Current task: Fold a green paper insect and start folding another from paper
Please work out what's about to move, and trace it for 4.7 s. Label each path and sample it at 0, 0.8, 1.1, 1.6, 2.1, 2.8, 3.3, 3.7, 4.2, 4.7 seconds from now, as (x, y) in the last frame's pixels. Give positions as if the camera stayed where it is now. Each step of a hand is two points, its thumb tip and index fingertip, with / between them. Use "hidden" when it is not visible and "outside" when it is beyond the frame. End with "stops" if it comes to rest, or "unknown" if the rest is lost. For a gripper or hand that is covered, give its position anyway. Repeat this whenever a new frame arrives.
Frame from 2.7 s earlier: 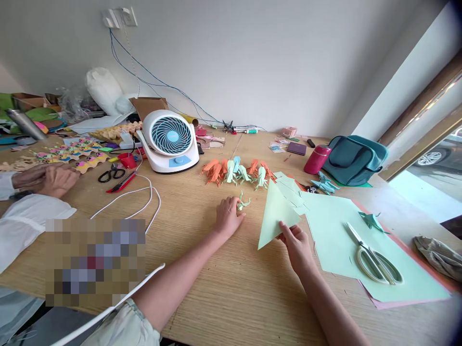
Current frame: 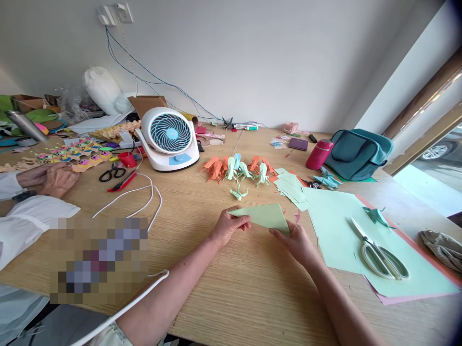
light green paper triangle: (266, 215) (266, 228) (265, 227) (268, 217) (263, 233) (262, 238) (265, 246) (265, 250) (262, 250) (260, 252)
left hand: (253, 218)/(247, 217) (245, 209)/(244, 206) (245, 208)/(244, 206) (246, 210)/(245, 207) (245, 219)/(250, 214) (252, 230)/(261, 225) (259, 245)/(268, 237) (261, 245)/(266, 246) (260, 254)/(262, 252) (259, 256)/(257, 257)
right hand: (269, 231)/(275, 235) (274, 240)/(268, 221) (280, 233)/(272, 225) (284, 222)/(273, 222) (279, 236)/(271, 226) (282, 242)/(267, 231) (284, 243)/(267, 234) (277, 241)/(268, 239) (277, 247)/(271, 250) (274, 252)/(270, 256)

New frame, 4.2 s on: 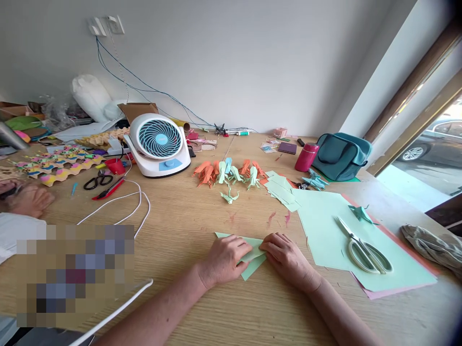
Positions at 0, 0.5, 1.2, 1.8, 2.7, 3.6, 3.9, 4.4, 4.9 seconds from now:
light green paper triangle: (252, 253) (250, 255) (248, 255) (248, 256) (248, 258) (246, 259) (245, 259) (245, 259) (250, 260)
left hand: (250, 258)/(252, 255) (249, 259)/(247, 260) stops
right hand: (266, 249)/(261, 253) (263, 254)/(260, 259) (260, 258)/(258, 261) (263, 256)/(261, 261) (262, 257)/(262, 264) (264, 258)/(263, 265) (264, 258)/(263, 265) (263, 258)/(261, 263) (266, 261)/(261, 264)

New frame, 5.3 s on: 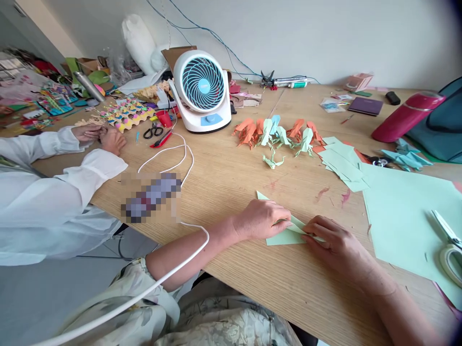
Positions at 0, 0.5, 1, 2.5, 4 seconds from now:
light green paper triangle: (287, 229) (288, 230) (286, 226) (283, 228) (276, 223)
right hand: (307, 235)/(303, 237) (312, 234)/(308, 236) (316, 229)/(314, 232) (314, 221)/(314, 225) (323, 225)/(318, 225)

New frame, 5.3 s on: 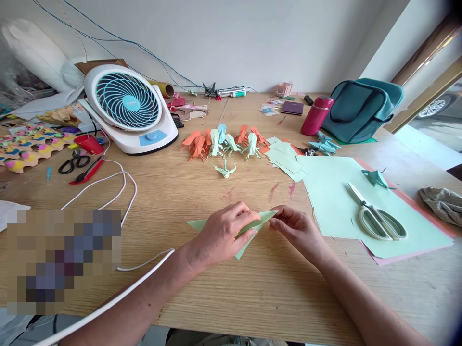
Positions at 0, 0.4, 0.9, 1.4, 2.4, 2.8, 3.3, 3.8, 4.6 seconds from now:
light green paper triangle: (243, 230) (233, 230) (230, 228) (228, 227) (230, 229) (230, 230) (230, 234) (230, 234) (235, 236)
left hand: (252, 228)/(257, 223) (253, 233)/(271, 221) (253, 230)/(272, 223) (256, 227)/(265, 226) (252, 225)/(269, 222) (252, 227)/(267, 224) (253, 227)/(266, 228) (253, 228)/(263, 229) (255, 231)/(258, 231)
right hand: (270, 218)/(270, 222) (265, 222)/(262, 229) (265, 222)/(259, 232) (263, 224)/(260, 235) (264, 222)/(262, 227) stops

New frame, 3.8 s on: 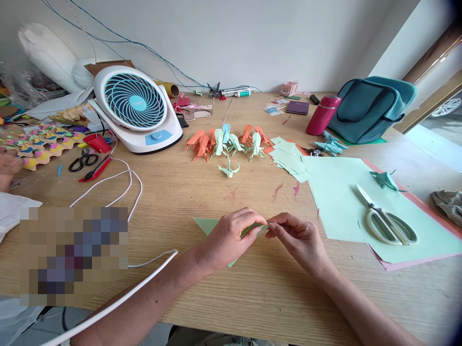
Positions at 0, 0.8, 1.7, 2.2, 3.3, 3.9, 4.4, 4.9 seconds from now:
light green paper triangle: (234, 234) (239, 236) (249, 229) (248, 228) (252, 233) (251, 230) (249, 229) (238, 243)
left hand: (256, 228)/(267, 229) (259, 231)/(261, 232) (246, 216)/(241, 219) (247, 215)/(241, 216) (252, 221)/(252, 225) (250, 216)/(248, 222) (246, 216)/(245, 220) (244, 226)/(242, 233)
right hand: (270, 225)/(267, 229) (270, 224)/(269, 229) (281, 213)/(281, 220) (281, 213)/(282, 220) (270, 222)/(274, 226) (277, 216)/(279, 222) (280, 214)/(281, 228) (281, 224)/(276, 228)

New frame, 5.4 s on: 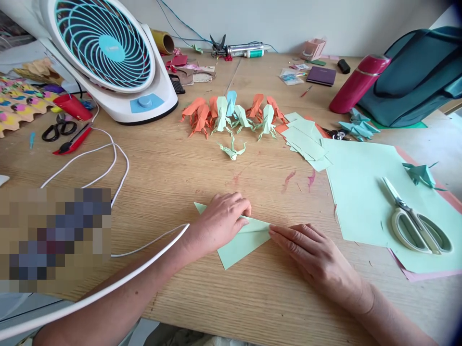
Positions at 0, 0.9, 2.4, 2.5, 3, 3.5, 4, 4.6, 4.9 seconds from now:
light green paper triangle: (240, 237) (232, 227) (233, 227) (234, 228) (234, 227) (226, 226) (222, 227) (230, 235) (231, 237)
left hand: (245, 218)/(246, 220) (248, 245)/(258, 232) (246, 247)/(261, 231) (246, 248)/(262, 232) (245, 246)/(262, 231) (250, 256)/(257, 237) (251, 267)/(255, 234) (243, 281)/(244, 236) (241, 287)/(239, 236)
right hand: (291, 250)/(269, 235) (284, 244)/(262, 228) (286, 249)/(272, 231) (282, 249)/(269, 231) (286, 250)/(274, 230) (254, 233)/(232, 218) (244, 227)/(222, 212) stops

